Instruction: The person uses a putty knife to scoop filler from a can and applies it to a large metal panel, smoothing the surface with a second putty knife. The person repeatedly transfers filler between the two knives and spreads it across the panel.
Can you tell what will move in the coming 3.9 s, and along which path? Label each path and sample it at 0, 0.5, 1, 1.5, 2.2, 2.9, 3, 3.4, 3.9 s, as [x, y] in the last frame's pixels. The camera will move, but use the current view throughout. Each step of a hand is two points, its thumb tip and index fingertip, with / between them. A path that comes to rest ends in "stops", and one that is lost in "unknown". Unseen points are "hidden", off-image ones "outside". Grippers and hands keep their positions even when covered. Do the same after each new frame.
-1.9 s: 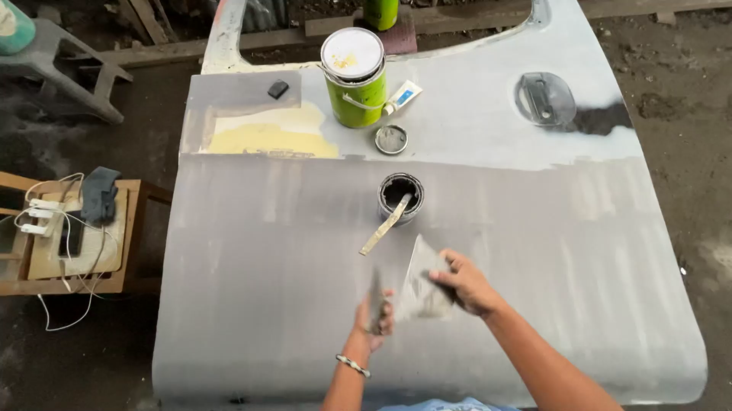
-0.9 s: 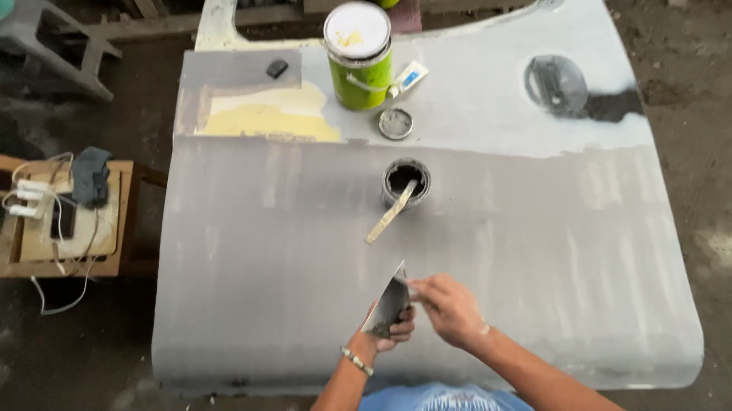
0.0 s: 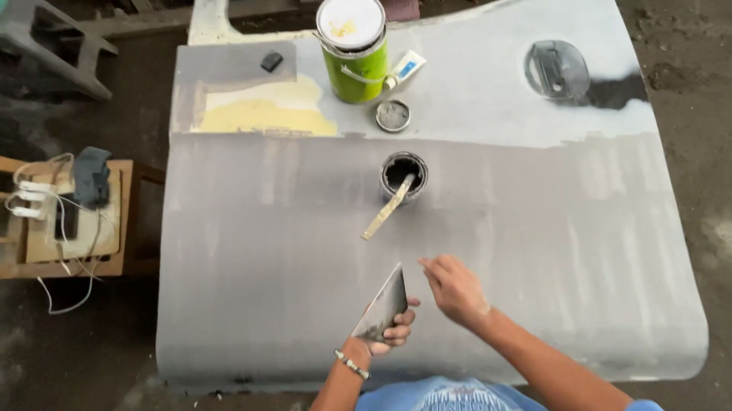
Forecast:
metal putty knife blade: [384, 307] [396, 316] [371, 336] [330, 365] outside outside outside outside outside
metal putty knife blade: [426, 265] [442, 264] [384, 269] [328, 291] [331, 335] [363, 341] [361, 339] [342, 352] [356, 392]
left hand: [397, 298]/[412, 305] [404, 295]/[419, 301] [373, 296]/[375, 310] [326, 327]/[334, 324] [323, 376]/[336, 375] [359, 388]/[379, 379] [362, 386]/[384, 375] [347, 394]/[350, 387] outside
right hand: [425, 280]/[416, 268] [444, 253]/[447, 252] [453, 198]/[482, 179] [391, 243]/[385, 218] [395, 283]/[386, 275] [428, 314]/[396, 305] [427, 319]/[398, 313] [427, 301]/[437, 278] [404, 367]/[407, 329]

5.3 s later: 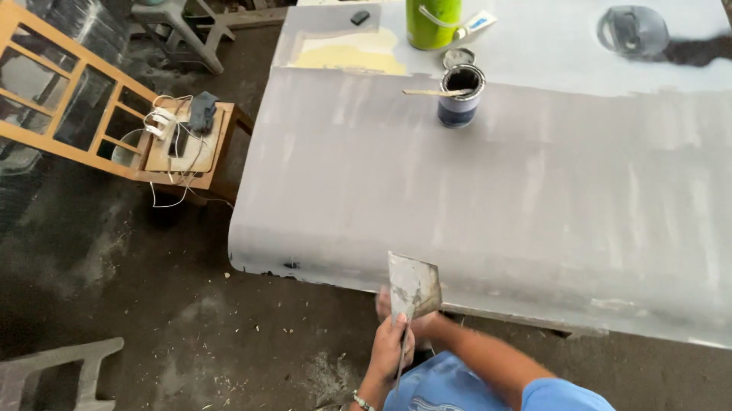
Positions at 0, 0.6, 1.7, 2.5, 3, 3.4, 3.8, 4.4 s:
metal putty knife blade: [403, 348] [406, 319] [436, 195] [447, 150] [451, 139] [450, 126] [448, 115] [467, 99]
metal putty knife blade: [413, 284] [453, 255] [455, 132] [525, 116] [513, 123] [541, 129] [561, 127] [559, 141]
wooden stir stick: [436, 92] [436, 92] [462, 74] [512, 55] [505, 67] [511, 80] [523, 70] [514, 67]
left hand: [400, 315]/[407, 330] [403, 288]/[401, 279] [413, 183]/[416, 187] [429, 137]/[438, 141] [432, 128]/[441, 130] [431, 117]/[440, 118] [429, 104]/[438, 104] [443, 89]/[454, 89]
right hand: [409, 312]/[396, 313] [462, 254]/[453, 252] [450, 99]/[454, 91] [530, 67]/[522, 76] [522, 79]/[515, 87] [543, 92]/[530, 97] [563, 84]/[551, 89] [563, 84]/[548, 89]

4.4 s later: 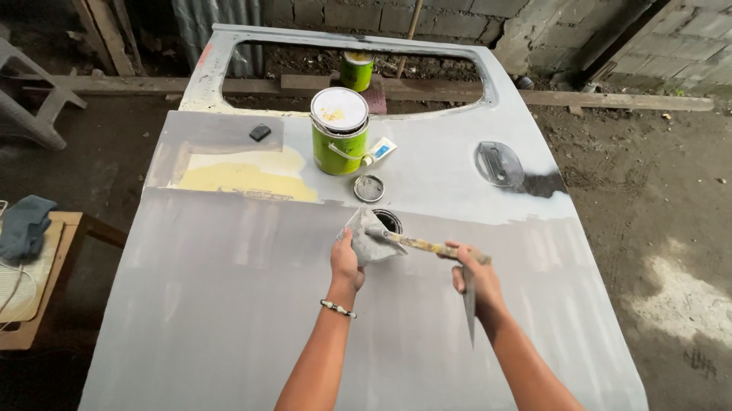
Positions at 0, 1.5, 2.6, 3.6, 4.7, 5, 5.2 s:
metal putty knife blade: [371, 239] [368, 239] [351, 239] [364, 235] [363, 232] [366, 232] [367, 226]
metal putty knife blade: [470, 303] [484, 343] [437, 276] [453, 334] [454, 284] [413, 296] [424, 337]
wooden stir stick: [426, 245] [430, 270] [414, 231] [413, 262] [439, 221] [412, 239] [412, 239]
left hand: [345, 230]/[356, 226] [345, 230]/[354, 237] [327, 225]/[337, 225] [340, 221]/[348, 227] [337, 219]/[347, 218] [340, 215]/[352, 213] [343, 210]/[355, 210]
right hand: [464, 249]/[449, 245] [463, 303]/[440, 283] [439, 232]/[428, 235] [434, 295]/[424, 277] [455, 229]/[446, 219] [415, 242]/[411, 246] [432, 288]/[409, 311]

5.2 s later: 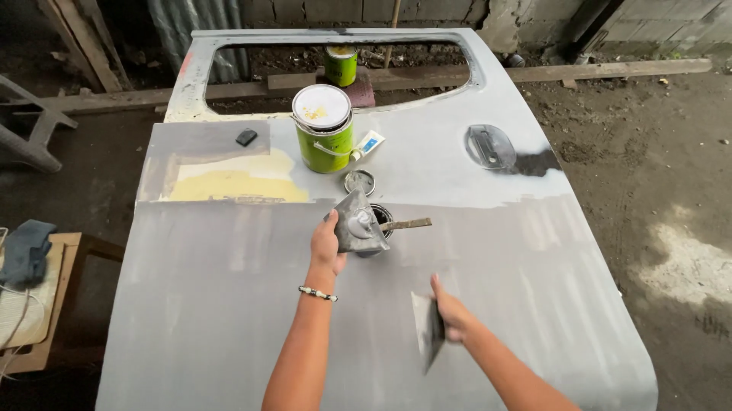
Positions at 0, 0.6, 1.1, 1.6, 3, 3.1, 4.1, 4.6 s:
metal putty knife blade: [358, 225] [417, 292] [478, 353] outside outside outside outside [716, 362]
metal putty knife blade: [429, 329] [403, 340] [490, 367] outside outside outside [731, 402] [653, 362]
left hand: [331, 212]/[345, 210] [391, 265]/[406, 267] [450, 346]/[456, 343] outside/[535, 398] outside outside outside/[719, 383] [728, 389]/[731, 361]
right hand: [432, 279]/[412, 304] [429, 306]/[404, 305] [515, 357]/[490, 356] outside/[554, 391] outside outside outside/[725, 375] [653, 350]/[635, 347]

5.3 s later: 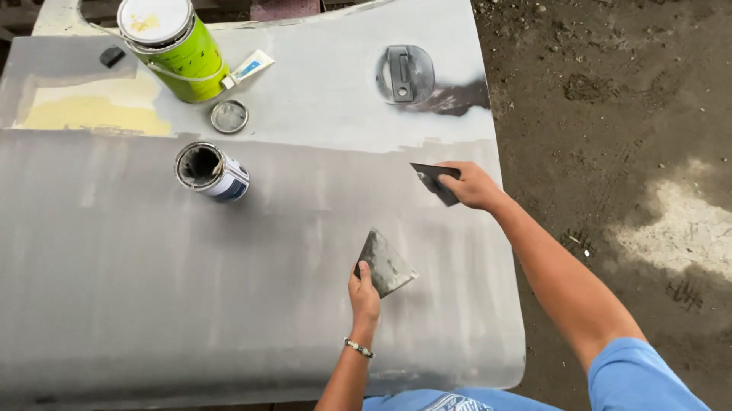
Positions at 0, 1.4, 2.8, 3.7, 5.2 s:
metal putty knife blade: [384, 264] [386, 260] [389, 408] outside [383, 285]
metal putty knife blade: [437, 182] [410, 172] [421, 369] outside [453, 142]
left hand: [362, 263]/[372, 257] [375, 263]/[376, 251] outside/[375, 398] outside [368, 290]/[371, 274]
right hand: [442, 179]/[435, 170] [429, 180]/[412, 172] [441, 384]/[423, 369] outside [471, 148]/[454, 141]

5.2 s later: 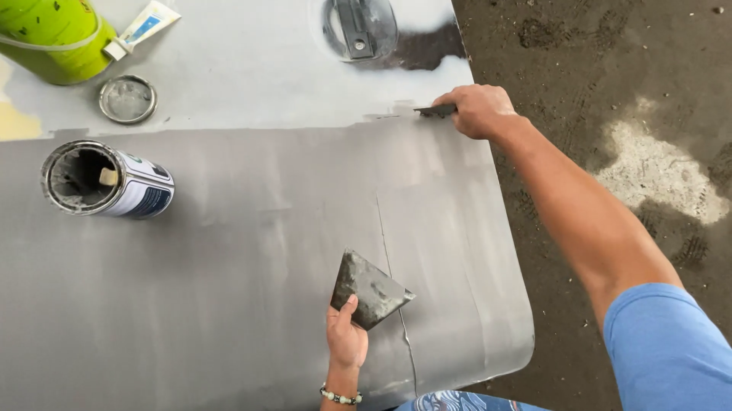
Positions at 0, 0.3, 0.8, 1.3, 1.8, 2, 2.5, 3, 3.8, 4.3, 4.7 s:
metal putty knife blade: [369, 290] [368, 286] [375, 304] [406, 353] [436, 409] outside outside outside [477, 284] [464, 216] [465, 212]
metal putty knife blade: [436, 110] [429, 108] [426, 117] [439, 189] [463, 277] [471, 315] [501, 377] outside [511, 248] [458, 128] [465, 124]
left hand: [352, 298]/[353, 278] [351, 295]/[352, 277] [357, 313]/[357, 293] [388, 364]/[389, 339] outside/[419, 392] outside/[425, 409] outside outside [471, 297]/[443, 270] [457, 223]/[435, 201] [457, 220]/[436, 197]
right hand: [458, 115]/[436, 108] [452, 113]/[430, 105] [453, 126]/[429, 118] [463, 196]/[439, 186] [493, 287]/[466, 276] [501, 326]/[474, 313] [513, 395]/[492, 378] outside [533, 263]/[511, 242] [502, 139]/[478, 128] [491, 128]/[466, 122]

